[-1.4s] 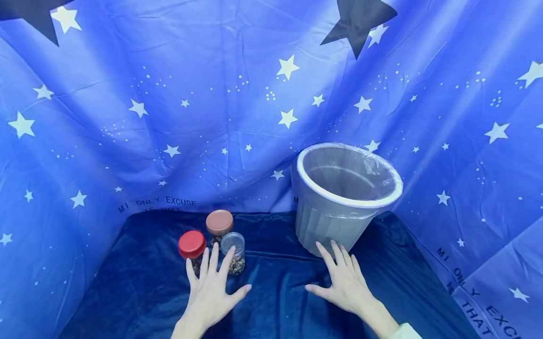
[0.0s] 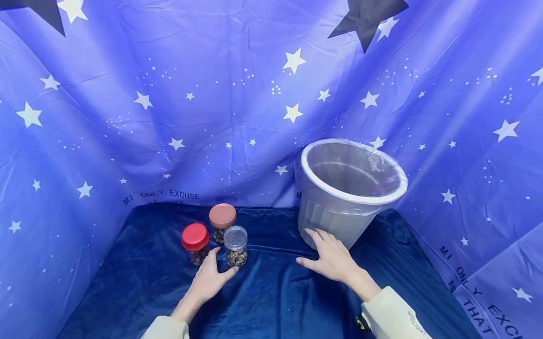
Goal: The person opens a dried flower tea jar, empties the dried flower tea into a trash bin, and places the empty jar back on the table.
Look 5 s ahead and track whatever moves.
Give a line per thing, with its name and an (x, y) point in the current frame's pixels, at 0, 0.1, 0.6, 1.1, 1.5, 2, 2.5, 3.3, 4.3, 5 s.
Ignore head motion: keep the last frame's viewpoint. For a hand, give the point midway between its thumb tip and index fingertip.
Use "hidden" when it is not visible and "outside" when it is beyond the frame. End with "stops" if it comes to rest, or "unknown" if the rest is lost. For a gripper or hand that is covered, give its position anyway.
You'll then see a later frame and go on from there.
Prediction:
clear plastic jar of dried flower tea: (236, 250) (236, 250) (236, 250) (236, 249) (237, 248) (242, 250) (252, 254) (270, 269) (272, 273) (275, 268)
clear plastic jar lid: (235, 236) (235, 236) (235, 236) (236, 237) (236, 236) (244, 240) (256, 245) (282, 262) (286, 261) (293, 258)
left hand: (233, 259) (234, 262) (241, 264) (242, 254) (244, 252) (247, 256) (256, 261) (273, 273) (279, 276) (276, 268)
right hand: (308, 244) (308, 244) (300, 237) (294, 234) (291, 232) (290, 234) (287, 238) (279, 260) (286, 258) (293, 247)

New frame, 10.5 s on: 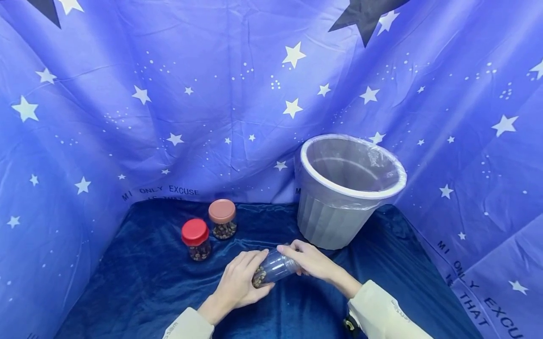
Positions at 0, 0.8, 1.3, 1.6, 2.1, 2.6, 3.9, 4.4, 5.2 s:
right hand: (293, 256) (293, 256) (293, 256) (295, 258) (292, 257) (293, 255) (294, 243) (291, 245) (288, 248)

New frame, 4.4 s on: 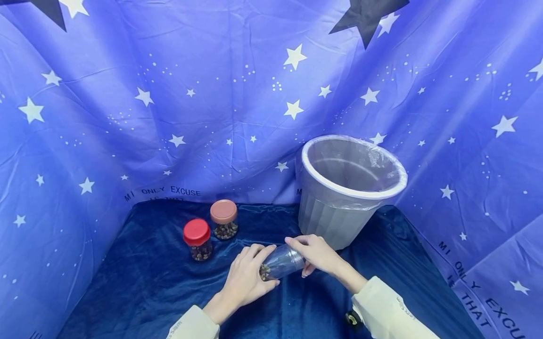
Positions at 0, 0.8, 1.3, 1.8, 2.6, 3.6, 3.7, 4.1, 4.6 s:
clear plastic jar lid: (298, 254) (294, 255) (290, 252) (291, 252) (300, 256) (298, 256) (298, 256) (304, 252) (310, 243)
right hand: (292, 245) (289, 248) (289, 250) (292, 249) (298, 247) (296, 247) (297, 247) (301, 245) (307, 240)

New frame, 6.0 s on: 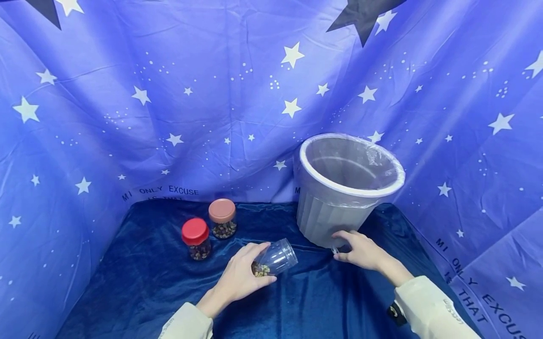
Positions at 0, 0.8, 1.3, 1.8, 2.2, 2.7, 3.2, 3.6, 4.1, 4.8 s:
clear plastic jar lid: (341, 247) (359, 249) (364, 250) (360, 255) (353, 259) (349, 262) (348, 264) (348, 265) stops
right hand: (340, 248) (361, 250) (367, 250) (363, 256) (356, 261) (353, 263) (351, 265) (351, 265) (351, 265) (354, 258)

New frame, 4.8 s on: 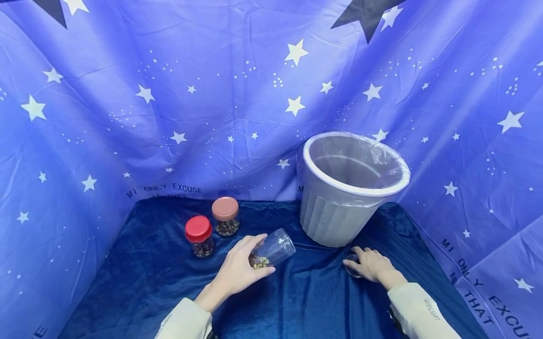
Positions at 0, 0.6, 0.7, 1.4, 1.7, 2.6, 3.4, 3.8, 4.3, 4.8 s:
clear plastic jar of dried flower tea: (271, 250) (269, 245) (268, 243) (262, 222) (259, 212) (260, 183) (268, 163) (279, 152) (293, 153) (297, 149)
left hand: (278, 253) (275, 247) (275, 245) (268, 225) (265, 214) (266, 184) (274, 164) (283, 153) (296, 153) (299, 150)
right hand: (357, 258) (377, 243) (378, 241) (401, 203) (407, 196) (414, 166) (412, 177) stops

